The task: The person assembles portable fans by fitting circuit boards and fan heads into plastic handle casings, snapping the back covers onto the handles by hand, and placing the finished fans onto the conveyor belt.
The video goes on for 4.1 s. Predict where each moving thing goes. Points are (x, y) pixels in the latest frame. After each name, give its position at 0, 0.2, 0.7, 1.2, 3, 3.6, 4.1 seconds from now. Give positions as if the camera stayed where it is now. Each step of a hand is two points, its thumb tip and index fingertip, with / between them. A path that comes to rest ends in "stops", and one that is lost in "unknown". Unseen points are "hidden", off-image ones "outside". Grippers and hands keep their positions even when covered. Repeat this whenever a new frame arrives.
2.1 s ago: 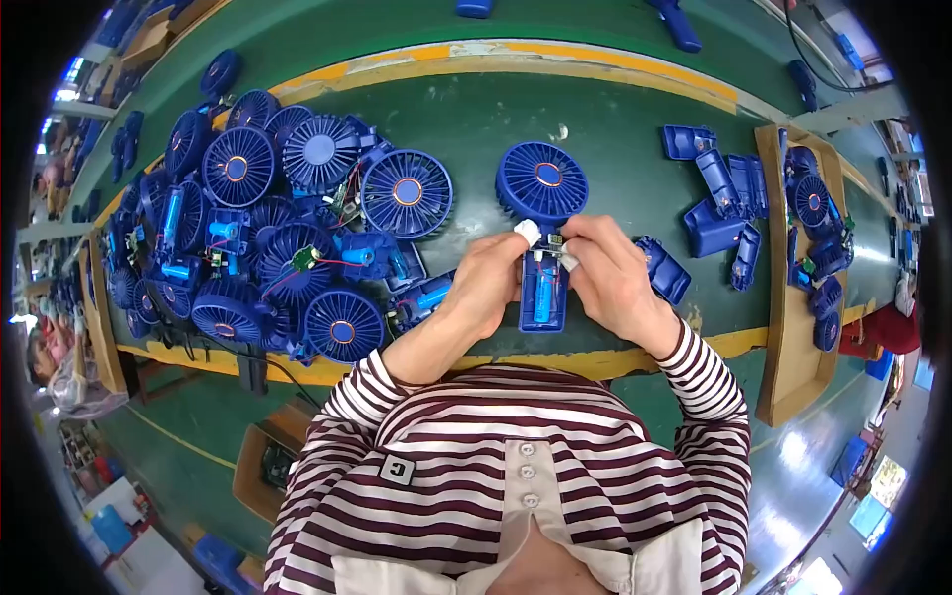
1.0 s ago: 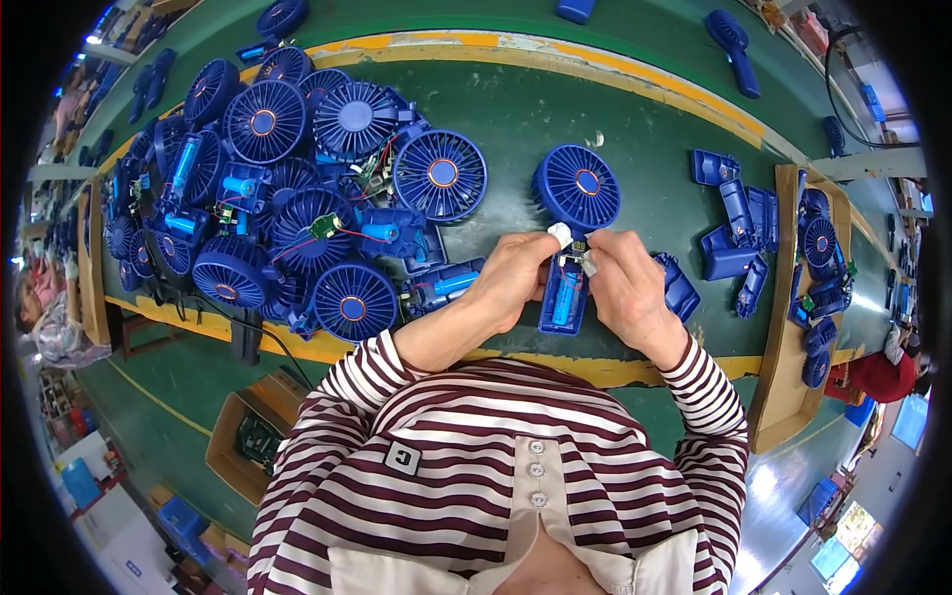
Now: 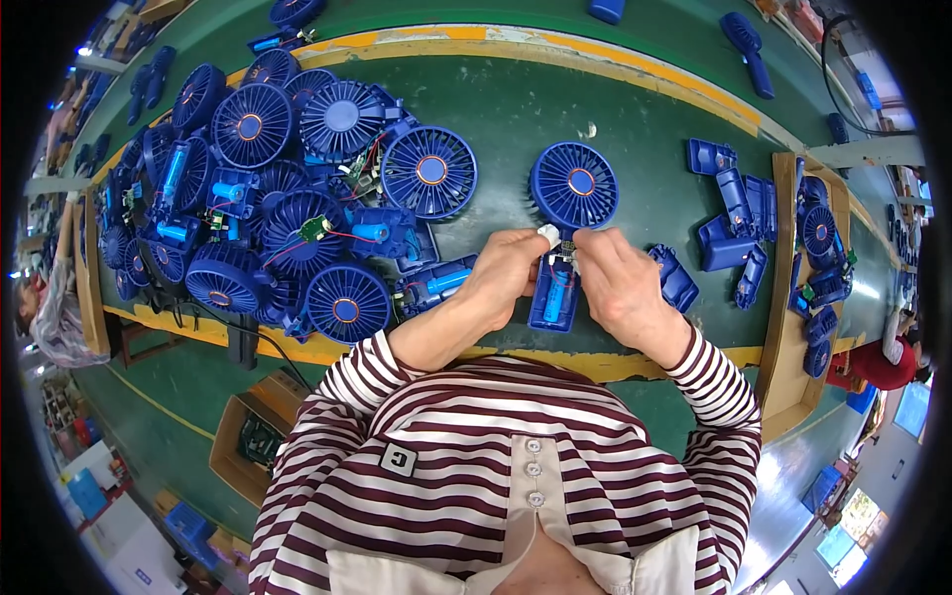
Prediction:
blue portable fan: (567, 226) (566, 229) (567, 229) (564, 229) (544, 205) (556, 212) (560, 231)
blue fan head with wired casing: (290, 19) (290, 19) (290, 19) (290, 19) (290, 19) (290, 19) outside
left hand: (546, 238)/(561, 248) (543, 242)/(556, 253) (563, 257)/(571, 258) (558, 255)/(568, 261) (554, 230)/(562, 223) (560, 239)/(571, 232) (561, 252)/(572, 241)
right hand: (588, 278)/(583, 254) (581, 287)/(578, 262) (584, 282)/(588, 266) (583, 283)/(588, 271) (585, 264)/(599, 229) (564, 115)/(570, 92) (471, 13)/(478, 11)

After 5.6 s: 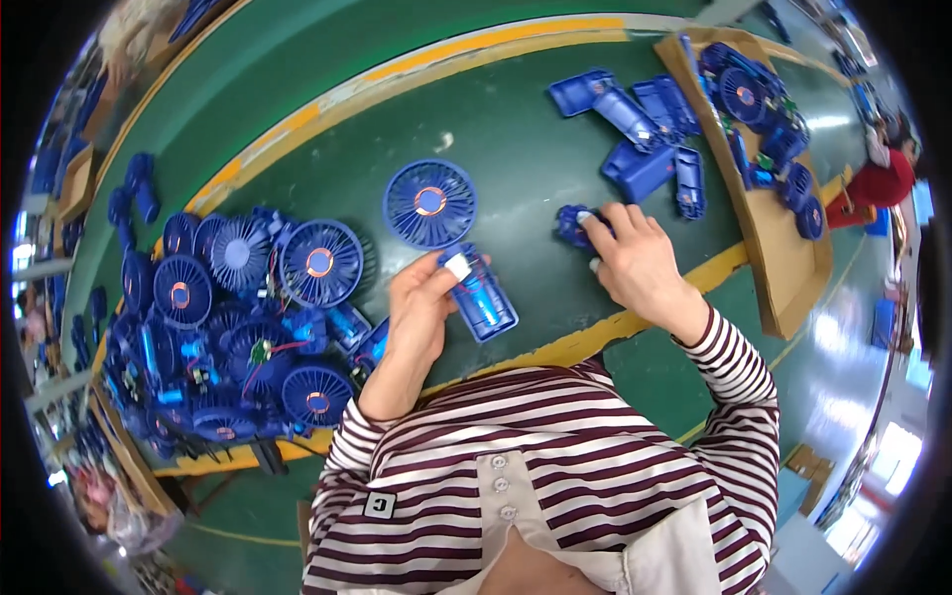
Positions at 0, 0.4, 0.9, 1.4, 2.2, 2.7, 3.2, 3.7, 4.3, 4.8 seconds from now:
blue portable fan: (449, 244) (412, 264) (381, 279) (348, 290) (348, 288) (359, 280) (378, 271) (391, 278) (290, 79) (261, 30)
blue handle back cover: (583, 228) (534, 218) (549, 223) (518, 287) (502, 288) (503, 280) (509, 283) (509, 282) (488, 69) outside
left hand: (459, 270)/(473, 253) (460, 267)/(475, 252) (469, 268)/(483, 258) (439, 247)/(472, 253) (451, 247)/(481, 254) (464, 253)/(479, 248) (464, 261)/(483, 247) (481, 280)/(487, 249) (491, 276)/(497, 261) (520, 288)/(522, 284)
right hand: (605, 251)/(590, 215) (540, 250)/(539, 197) (556, 262)/(560, 215) (513, 326)/(516, 262) (493, 326)/(498, 265) (496, 315)/(514, 265) (475, 304)/(476, 286) (483, 305)/(478, 289) (461, 100)/(464, 83) (373, 76)/(374, 29)

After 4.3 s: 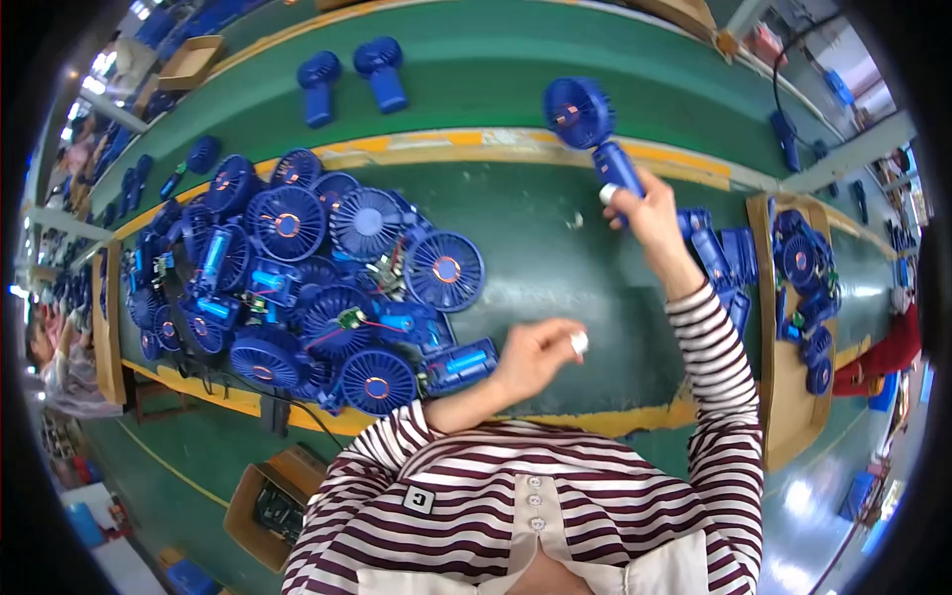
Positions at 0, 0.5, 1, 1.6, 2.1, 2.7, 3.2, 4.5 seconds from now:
blue portable fan: (595, 137) (784, 176) stops
blue handle back cover: (619, 170) (786, 184) stops
round blue fan head: (445, 271) (445, 271) (445, 290) (682, 294) (712, 316) (694, 323) (559, 252) (665, 325)
blue handle casing with battery: (433, 333) (433, 333) (433, 333) (544, 313) (634, 321) (634, 321) (601, 324) (567, 314)
small green circuit board: hidden hidden hidden (573, 268) (629, 271) (610, 290) (537, 299) (610, 296)
blue fan head with wired casing: (338, 323) (338, 323) (338, 323) (432, 290) (490, 284) (482, 279) (501, 309) (426, 275)
left hand: (576, 341)/(583, 331) (595, 359)/(594, 357) (602, 398)/(600, 395) (601, 401)/(599, 393) (568, 336)/(582, 314) (538, 323)/(544, 319) (541, 369)/(563, 366) (548, 329)/(538, 327)
right hand: (609, 192)/(612, 178) (547, 135)/(564, 97) (449, 310)/(451, 224) (686, 291)/(703, 249) (728, 305)/(737, 285) (707, 310)/(718, 288) (558, 234)/(575, 206) (655, 337)/(681, 305)

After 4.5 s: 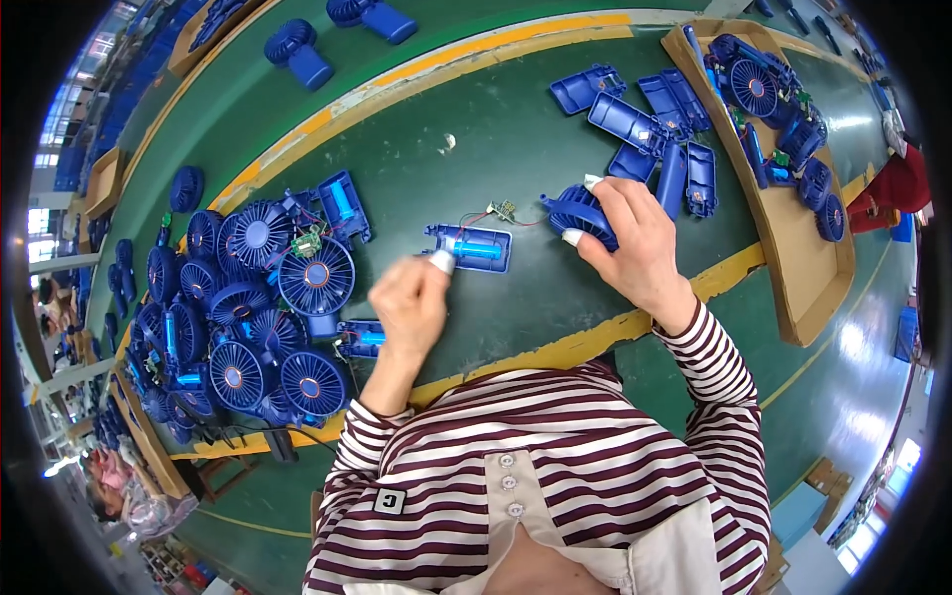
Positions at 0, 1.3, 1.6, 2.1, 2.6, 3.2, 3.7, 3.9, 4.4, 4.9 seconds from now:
round blue fan head: (583, 217) (584, 95) (562, 160) (498, 195) (476, 192) (450, 189) (470, 194) (468, 186) (423, 170) (452, 181)
blue handle casing with battery: (473, 248) (493, 265) (464, 286) (483, 294) (463, 290) (452, 296) (457, 299) (460, 290) (453, 267) (468, 289)
small green circuit board: (503, 211) (503, 223) (498, 260) (526, 287) (511, 278) (488, 265) (493, 281) (486, 264) (453, 279) (461, 277)
left hand: (456, 273)/(448, 274) (500, 271)/(485, 223) (449, 247)/(477, 246) (505, 290)/(496, 253) (480, 258)/(481, 259) (452, 238)/(465, 252) (464, 254)/(474, 257) (472, 265)/(482, 250) (407, 238)/(449, 222) (438, 244)/(460, 245)
right hand: (583, 234)/(592, 186) (609, 65)/(589, 57) (594, 118)/(565, 120) (485, 163)/(481, 161) (467, 161)/(461, 163) (525, 274)/(505, 254) (529, 281)/(518, 268) (520, 269)/(508, 255) (478, 283)/(473, 277) (490, 276)/(480, 268)

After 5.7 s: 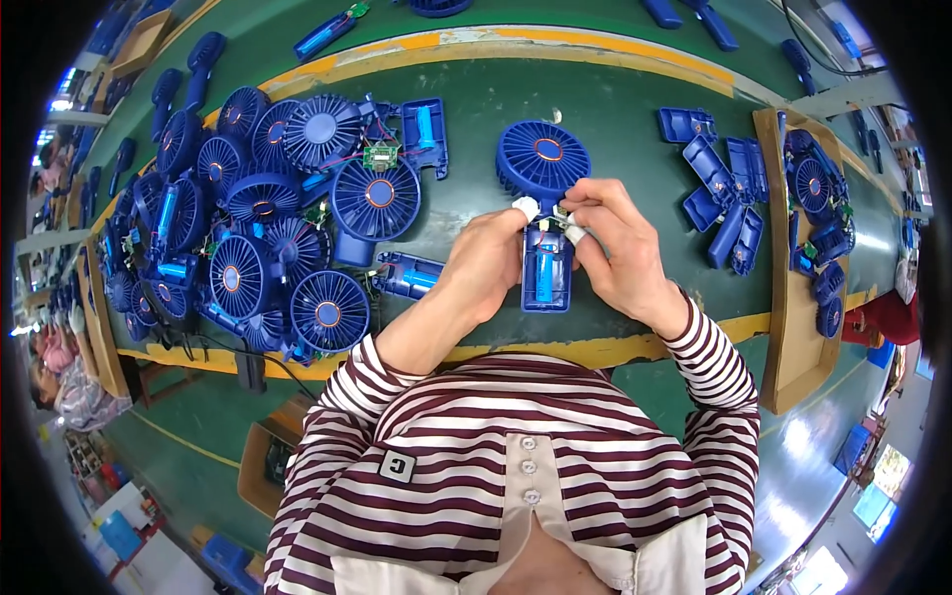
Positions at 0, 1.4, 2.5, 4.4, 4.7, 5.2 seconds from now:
round blue fan head: (543, 159) (544, 169) (538, 170) (526, 176) (521, 171) (514, 164)
blue fan head with wired casing: (434, 6) (434, 6) hidden (546, 30) (501, 84) (503, 86)
left hand: (527, 208)/(553, 208) (553, 236)/(557, 243) (533, 237)/(547, 238) (535, 242)/(550, 231) (533, 237)/(543, 230) (525, 229)/(539, 225)
right hand: (583, 232)/(575, 219) (574, 262)/(568, 238) (564, 259)/(568, 247) (477, 45)/(479, 36) (532, 139)/(530, 112) (696, 170)/(709, 124)

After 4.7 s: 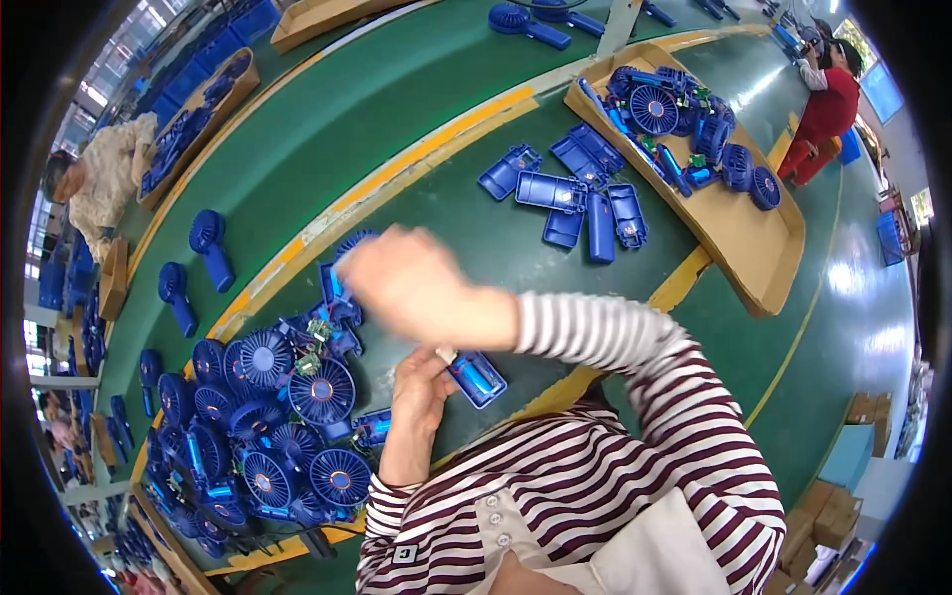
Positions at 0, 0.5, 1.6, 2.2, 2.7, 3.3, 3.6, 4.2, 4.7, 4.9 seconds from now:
round blue fan head: (408, 307) (399, 305) (408, 312) (405, 313) (406, 312) (402, 309) (401, 311) (400, 309) (388, 123) (413, 70)
blue handle casing with battery: (474, 375) (462, 367) (473, 371) (463, 370) (464, 370) (470, 366) (472, 364) (470, 361) (442, 150) (443, 84)
blue handle back cover: (550, 192) (521, 191) (502, 320) (469, 366) (468, 368) (473, 364) (474, 363) (472, 360) (441, 150) (442, 84)
left hand: (444, 349)/(452, 337) (434, 347)/(446, 335) (445, 353)/(454, 338) (414, 340)/(447, 337) (426, 339)/(452, 339) (441, 341)/(455, 335) (440, 348)/(454, 336) (457, 354)/(457, 331) (471, 359)/(475, 342) (483, 361)/(487, 350)
right hand: (387, 289)/(371, 273) (529, 204)/(510, 161) (513, 360)/(507, 302) (488, 404)/(467, 349) (492, 405)/(465, 354) (477, 382)/(487, 344) (462, 381)/(462, 369) (466, 375)/(464, 367) (439, 170)/(452, 155) (441, 98)/(456, 76)

